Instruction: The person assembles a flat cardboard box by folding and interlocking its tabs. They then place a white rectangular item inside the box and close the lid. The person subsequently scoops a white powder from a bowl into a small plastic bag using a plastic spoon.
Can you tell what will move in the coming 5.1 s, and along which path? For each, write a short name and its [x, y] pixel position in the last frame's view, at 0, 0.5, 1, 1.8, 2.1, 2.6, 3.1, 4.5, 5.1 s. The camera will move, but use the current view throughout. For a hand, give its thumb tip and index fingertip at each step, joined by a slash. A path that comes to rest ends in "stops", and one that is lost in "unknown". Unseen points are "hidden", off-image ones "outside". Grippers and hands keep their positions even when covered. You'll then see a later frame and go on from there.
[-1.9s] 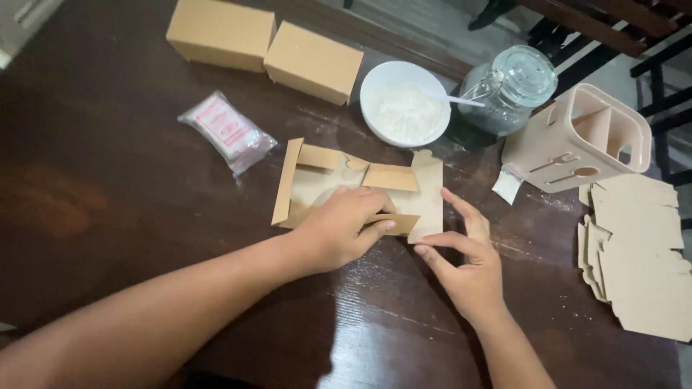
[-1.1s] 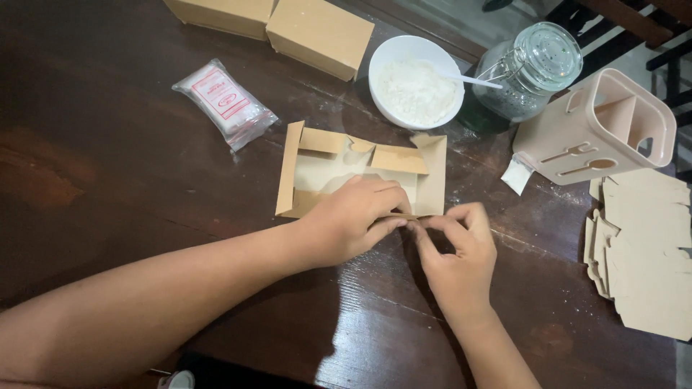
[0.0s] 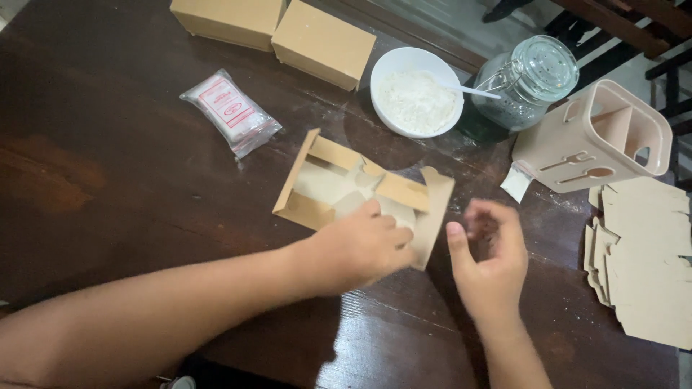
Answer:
brown cardboard clamshell box: [363, 197] [372, 211] [351, 221] [375, 217] [382, 218] [389, 213] [386, 216] [445, 208] [450, 210]
left hand: [397, 250]/[403, 254] [422, 262]/[392, 233] [390, 254]/[368, 263] [408, 259]/[394, 274] [413, 268]/[405, 282] [420, 278]/[396, 279] [421, 288]/[402, 292] [402, 227]/[412, 226] [408, 234]/[410, 237]
right hand: [457, 225]/[468, 209] [436, 242]/[441, 242] [396, 291]/[395, 274] [398, 279]/[405, 289] [400, 283]/[408, 290] [405, 277]/[412, 282] [406, 284]/[402, 289] [446, 259]/[449, 264] [427, 252]/[431, 252]

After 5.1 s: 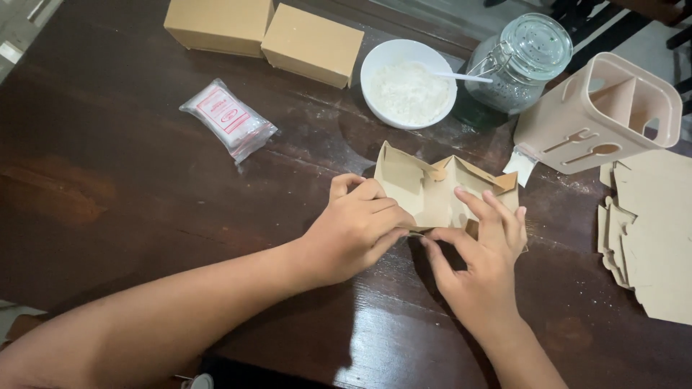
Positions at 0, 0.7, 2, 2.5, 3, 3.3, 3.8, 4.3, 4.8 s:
brown cardboard clamshell box: [446, 198] [440, 197] [440, 196] [440, 197] [459, 241] [454, 256] [442, 251] [420, 242] [399, 243]
left hand: [404, 225]/[406, 228] [406, 231]/[401, 239] [407, 227]/[411, 230] [420, 247]/[431, 226] [401, 243]/[393, 265] [405, 245]/[394, 264] [406, 230]/[376, 249] [382, 209]/[375, 219] [419, 259]/[419, 235]
right hand: [426, 242]/[430, 242] [426, 239]/[430, 242] [439, 237]/[440, 240] [435, 244]/[438, 239] [499, 226]/[504, 196] [484, 253]/[482, 216] [490, 252]/[465, 236] [475, 265]/[477, 251] [429, 270]/[427, 268]

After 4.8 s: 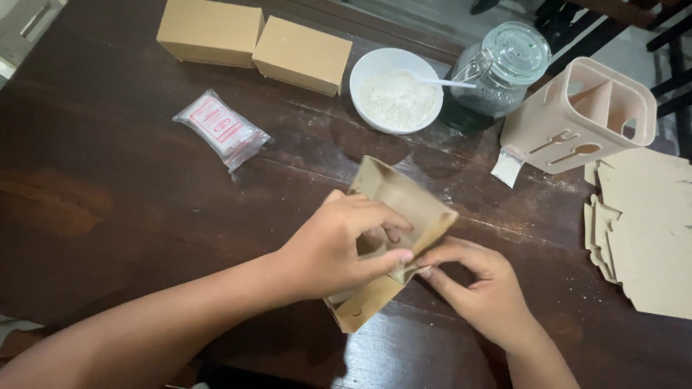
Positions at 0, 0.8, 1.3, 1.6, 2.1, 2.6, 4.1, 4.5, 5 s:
brown cardboard clamshell box: [389, 244] [365, 248] [366, 249] [361, 239] [344, 226] [384, 227] [398, 243] [396, 258] [399, 248]
left hand: [408, 259]/[408, 236] [408, 256]/[398, 252] [414, 263]/[399, 258] [409, 260]/[398, 256] [391, 272]/[393, 255] [366, 267]/[370, 290] [345, 203]/[382, 145] [372, 206]/[373, 185] [352, 210]/[386, 177]
right hand: [420, 270]/[417, 268] [422, 251]/[433, 267] [418, 256]/[425, 266] [422, 249]/[423, 253] [401, 265]/[398, 263] [510, 204]/[501, 206] [473, 235]/[474, 217] [439, 249]/[472, 217] [481, 231]/[486, 226]

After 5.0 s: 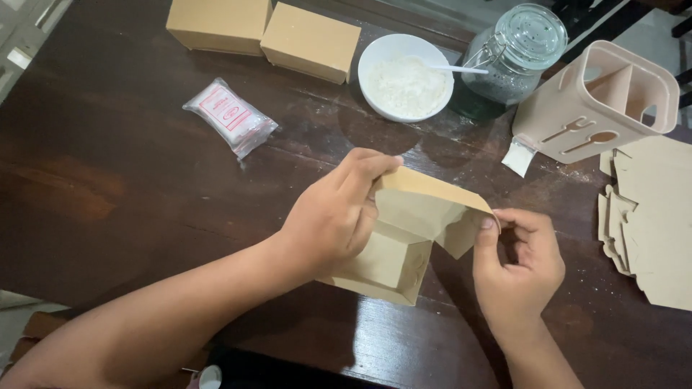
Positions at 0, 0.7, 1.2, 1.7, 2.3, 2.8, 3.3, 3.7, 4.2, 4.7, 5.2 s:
brown cardboard clamshell box: [407, 236] [387, 242] [384, 188] [383, 193] [382, 194] [380, 190] [380, 192] [383, 194] [384, 185] [407, 181] [399, 200]
left hand: [360, 196]/[394, 163] [440, 309]/[437, 272] [411, 227]/[410, 227] [419, 238]/[406, 243] [422, 242]/[407, 248] [418, 235]/[403, 241] [420, 238]/[400, 247] [421, 243]/[412, 247] [425, 249]/[416, 223] [411, 228]/[403, 229] [400, 248]/[394, 264]
right hand: [491, 219]/[496, 214] [440, 268]/[449, 253] [446, 243]/[460, 228] [441, 238]/[442, 244] [432, 240]/[435, 244] [425, 244]/[433, 239] [425, 242]/[435, 243] [429, 242]/[435, 245] [439, 239]/[429, 233] [445, 251]/[449, 246] [466, 256]/[480, 232]

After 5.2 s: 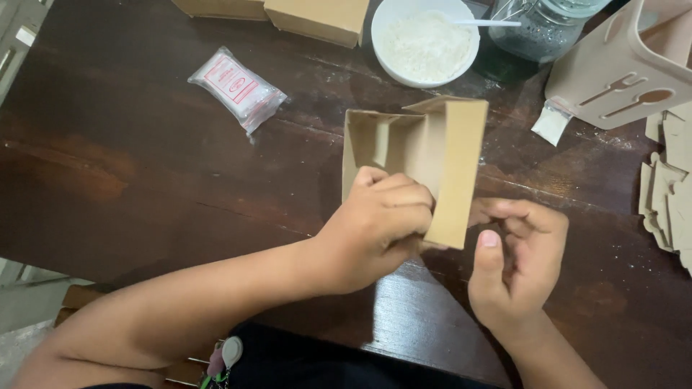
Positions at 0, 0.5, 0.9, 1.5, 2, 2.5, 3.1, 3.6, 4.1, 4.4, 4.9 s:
brown cardboard clamshell box: [416, 173] [425, 177] [421, 184] [485, 242] [488, 237] [493, 232] [491, 227] [490, 229] [493, 230] [497, 233] [488, 227]
left hand: [417, 224]/[411, 241] [439, 235]/[415, 253] [456, 283]/[444, 243] [428, 215]/[427, 191] [439, 214]/[440, 210] [441, 222]/[424, 229] [442, 226]/[432, 227] [440, 225]/[430, 224] [440, 230]/[439, 225] [443, 230]/[438, 228] [439, 238]/[447, 208]
right hand: [490, 233]/[507, 206] [456, 249]/[505, 200] [483, 220]/[507, 188] [541, 197]/[544, 183] [467, 220]/[476, 212] [455, 223]/[468, 229] [454, 223]/[464, 230] [450, 227]/[460, 229] [453, 227]/[456, 210] [455, 230]/[458, 218] [464, 233]/[464, 218]

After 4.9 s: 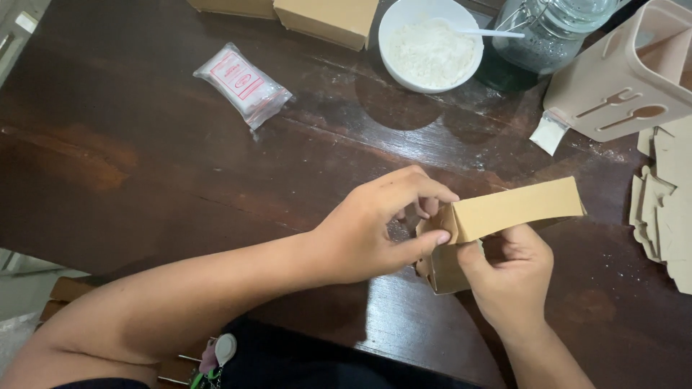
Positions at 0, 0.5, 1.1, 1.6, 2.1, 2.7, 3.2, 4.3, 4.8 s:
brown cardboard clamshell box: [489, 230] [487, 230] [487, 223] [457, 209] [455, 224] [445, 224] [438, 209] [432, 209] [432, 209]
left hand: [441, 239]/[451, 209] [447, 243]/[442, 214] [451, 268]/[447, 207] [434, 211]/[400, 154] [443, 216]/[436, 135] [399, 187]/[397, 210] [400, 228]/[430, 268] [566, 363]/[567, 367] unknown
right hand: [464, 236]/[464, 221] [452, 233]/[461, 222] [466, 231]/[472, 230] [476, 213]/[472, 205] [454, 212]/[447, 219] [458, 210]/[455, 202] [587, 183]/[564, 158] [573, 150]/[575, 134] [555, 154]/[549, 136]

